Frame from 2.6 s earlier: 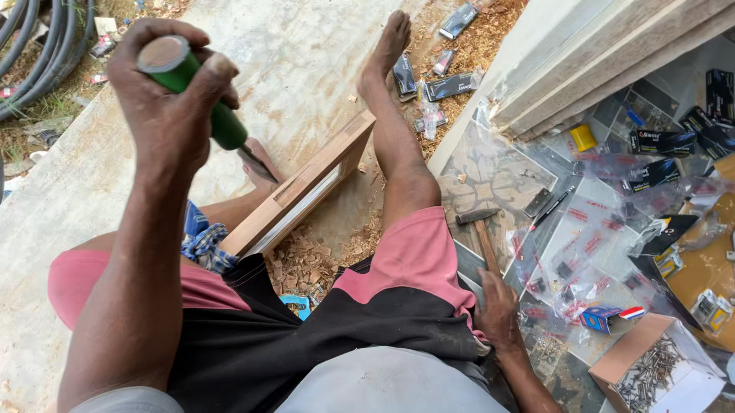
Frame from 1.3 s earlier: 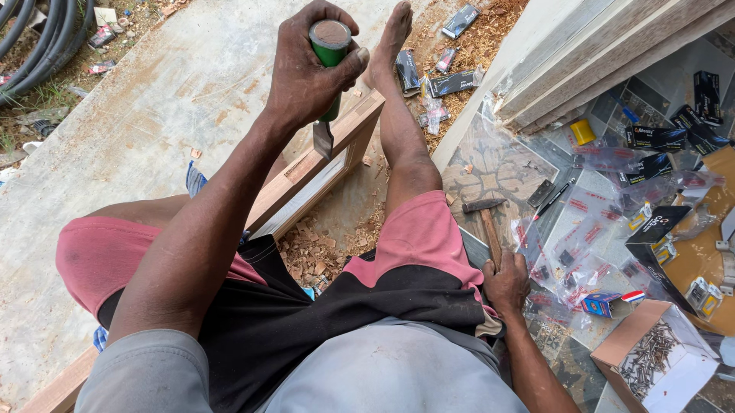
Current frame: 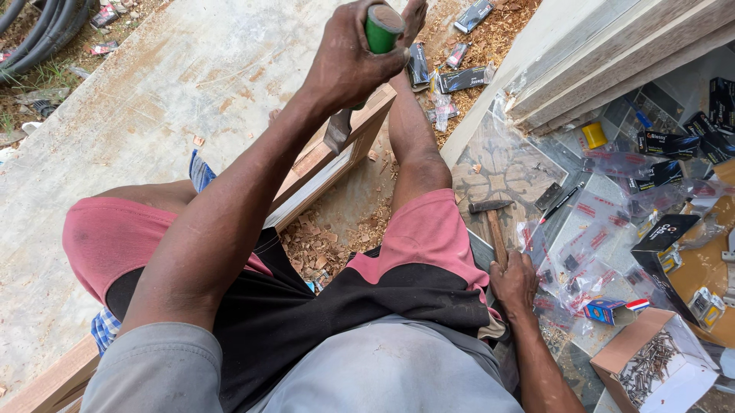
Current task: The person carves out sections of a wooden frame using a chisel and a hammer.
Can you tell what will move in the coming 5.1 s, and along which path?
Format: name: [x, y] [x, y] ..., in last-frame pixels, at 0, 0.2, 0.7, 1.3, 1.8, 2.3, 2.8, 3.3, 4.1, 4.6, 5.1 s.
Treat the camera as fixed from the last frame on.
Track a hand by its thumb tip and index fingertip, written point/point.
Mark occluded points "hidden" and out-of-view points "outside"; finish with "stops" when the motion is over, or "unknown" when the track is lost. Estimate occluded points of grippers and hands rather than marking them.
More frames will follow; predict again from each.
wooden-handled hammer: [510, 281] [522, 273] [674, 83] [573, 93] [530, 133] [507, 155] [526, 145] [514, 151] [447, 240] [531, 160] [566, 122]
left hand: [403, 53]/[390, 25] [413, 54]/[404, 32] [406, 62]/[400, 45] [404, 61]/[398, 49] [402, 54]/[395, 36] [402, 63]/[394, 49] [405, 66]/[398, 55] [405, 70]/[399, 58] [395, 57]/[387, 44] [396, 50]/[388, 38] [394, 58]/[387, 41]
right hand: [494, 263]/[509, 249] [507, 250]/[517, 235] [633, 71]/outside [498, 122]/[504, 51] [493, 125]/[497, 61] [478, 147]/[473, 81] [497, 127]/[508, 58] [484, 142]/[485, 66] [429, 221]/[442, 181] [500, 157]/[539, 93] [509, 117]/[535, 49]

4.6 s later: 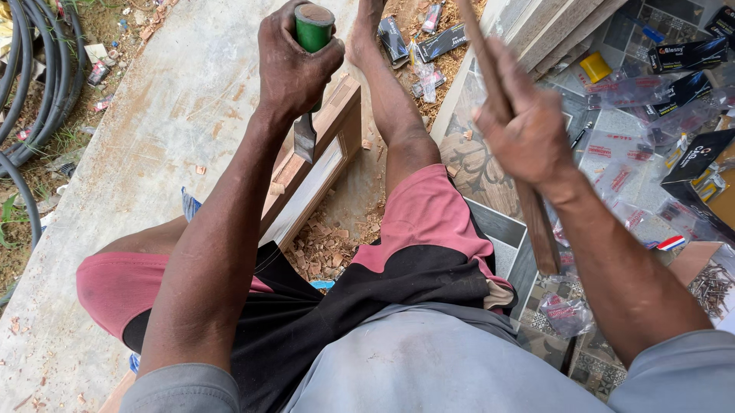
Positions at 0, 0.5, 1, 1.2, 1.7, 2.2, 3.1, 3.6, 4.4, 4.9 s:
green-handled chisel: [308, 101] [311, 103] [320, 96] [324, 96] [323, 98] [324, 104] [325, 110] [321, 114] [321, 119] [300, 106]
wooden-handled hammer: [506, 120] [529, 72] [548, 46] [476, 121] [483, 115] [490, 106] [473, 123] [463, 135] [469, 137] [459, 210]
left hand: [337, 42]/[326, 32] [341, 49]/[329, 34] [355, 46]/[337, 21] [357, 43]/[342, 21] [361, 53]/[349, 36] [360, 56]/[349, 40] [363, 64]/[356, 53] [361, 70]/[353, 63] [355, 83]/[347, 75] [326, 42]/[316, 26]
right hand: [474, 125]/[496, 47] [467, 82]/[474, 1] [465, 83]/outside [454, 104]/[429, 27] [443, 110]/[417, 37] [459, 100]/[459, 21] [438, 124]/[431, 44] [436, 138]/[420, 68] [436, 131]/[440, 64] [439, 201]/[446, 156]

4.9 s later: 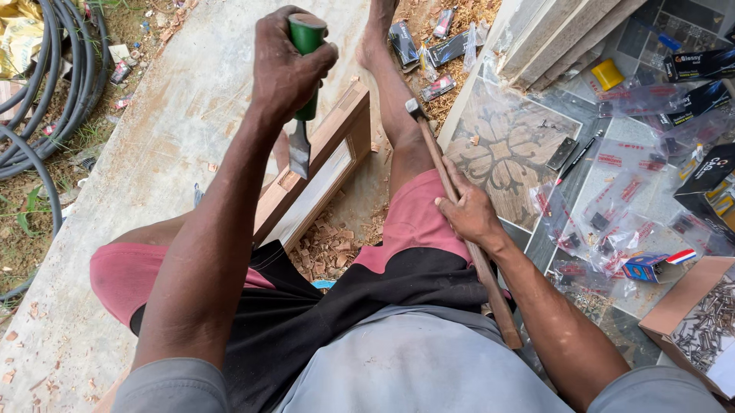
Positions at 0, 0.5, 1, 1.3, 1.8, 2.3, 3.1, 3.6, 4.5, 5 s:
green-handled chisel: [303, 111] [316, 109] [316, 111] [314, 107] [315, 110] [321, 111] [324, 112] [321, 115] [321, 124] [297, 126]
wooden-handled hammer: [462, 216] [473, 173] [481, 109] [484, 117] [529, 84] [481, 111] [472, 128] [474, 125] [496, 128] [488, 162]
left hand: [328, 49]/[319, 34] [345, 51]/[331, 29] [346, 54]/[333, 47] [341, 52]/[332, 41] [341, 51]/[332, 40] [355, 58]/[343, 46] [361, 56]/[350, 44] [359, 60]/[347, 53] [355, 73]/[344, 62] [326, 68]/[318, 56]
right hand: [442, 206]/[450, 161] [444, 162]/[456, 100] [438, 98]/[433, 12] [450, 116]/[434, 36] [496, 57]/[510, 7] [447, 111]/[441, 27] [446, 111]/[445, 29] [445, 121]/[441, 44] [470, 117]/[491, 41] [461, 151]/[485, 82]

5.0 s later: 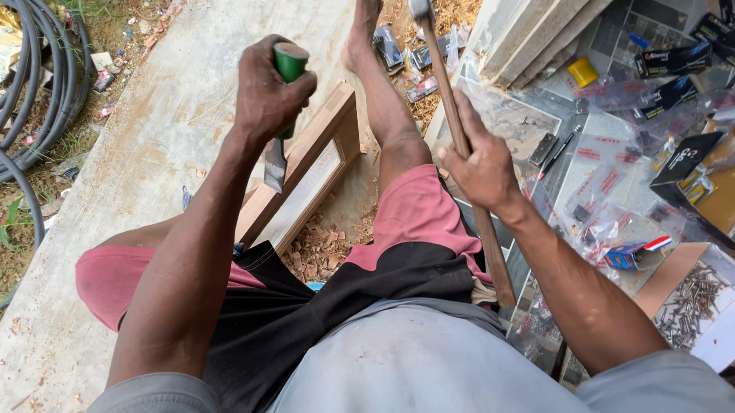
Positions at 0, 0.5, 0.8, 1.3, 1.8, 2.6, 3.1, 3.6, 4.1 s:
green-handled chisel: [281, 128] [292, 103] [288, 104] [293, 100] [289, 103] [295, 102] [301, 101] [294, 100] [307, 99]
wooden-handled hammer: [469, 161] [433, 233] [438, 229] [564, 60] [507, 30] [445, 106] [458, 80] [478, 35] [448, 123]
left hand: [310, 71]/[301, 59] [313, 45]/[300, 28] [307, 44]/[292, 28] [315, 44]/[303, 31] [312, 39]/[300, 31] [322, 41]/[314, 26] [323, 44]/[313, 31] [318, 55]/[307, 43] [336, 65]/[329, 63]
right hand: [443, 151]/[463, 84] [409, 225]/[404, 182] [412, 221]/[409, 177] [527, 47]/outside [459, 37]/outside [423, 112]/[388, 38] [440, 86]/[403, 1] [443, 38]/outside [428, 113]/[416, 38]

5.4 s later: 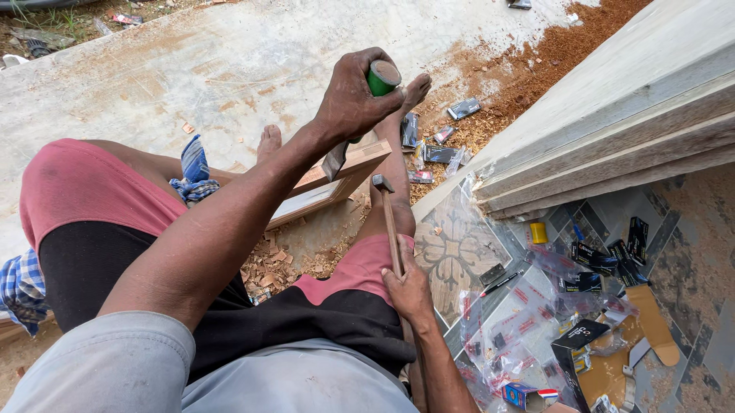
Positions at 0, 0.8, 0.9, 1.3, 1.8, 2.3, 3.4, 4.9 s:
green-handled chisel: [355, 130] [356, 130] [356, 132] [344, 135] [358, 136] [363, 133] [361, 138] [354, 144]
wooden-handled hammer: [401, 275] [402, 275] [402, 275] [404, 274] [410, 275] [498, 196] [488, 222] [403, 284]
left hand: [406, 93]/[392, 85] [402, 91]/[391, 82] [405, 95]/[395, 87] [382, 103]/[371, 88] [410, 103]/[399, 95] [411, 103]/[406, 90] [408, 111]/[405, 99] [412, 123]/[392, 112]
right hand: [384, 270]/[401, 234] [385, 271]/[402, 234] [385, 270]/[403, 233] [387, 269]/[403, 232] [392, 265]/[407, 223] [479, 192]/[489, 124] [465, 221]/[476, 156] [389, 282]/[402, 242]

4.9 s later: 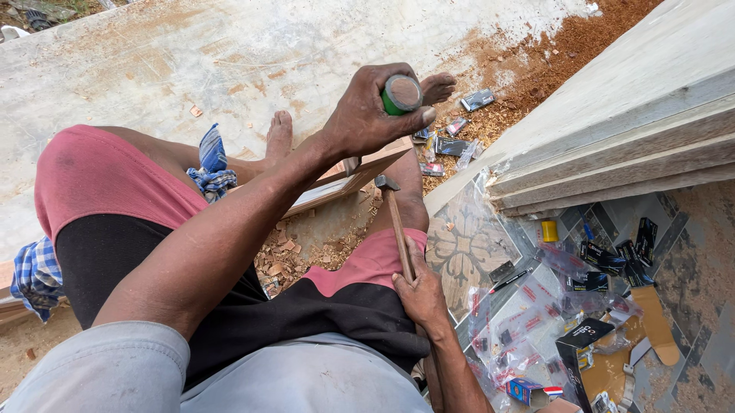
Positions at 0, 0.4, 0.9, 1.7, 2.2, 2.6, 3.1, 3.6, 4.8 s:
green-handled chisel: [372, 138] [376, 129] [374, 133] [378, 132] [374, 127] [300, 143] [345, 119] [350, 123] [393, 123]
wooden-handled hammer: [410, 279] [410, 277] [506, 247] [543, 216] [492, 226] [444, 294] [412, 301] [413, 297] [414, 284]
left hand: [434, 118]/[412, 106] [434, 100]/[417, 93] [425, 106]/[409, 95] [428, 101]/[413, 96] [423, 102]/[416, 91] [342, 112]/[327, 117] [372, 101]/[347, 67] [393, 91]/[376, 89] [439, 110]/[438, 78]
right hand: [395, 277]/[410, 237] [396, 275]/[412, 235] [484, 235]/[533, 193] [486, 209]/[501, 151] [486, 219]/[485, 153] [428, 287]/[449, 239] [396, 295]/[413, 252] [396, 289]/[415, 246] [399, 282]/[409, 237]

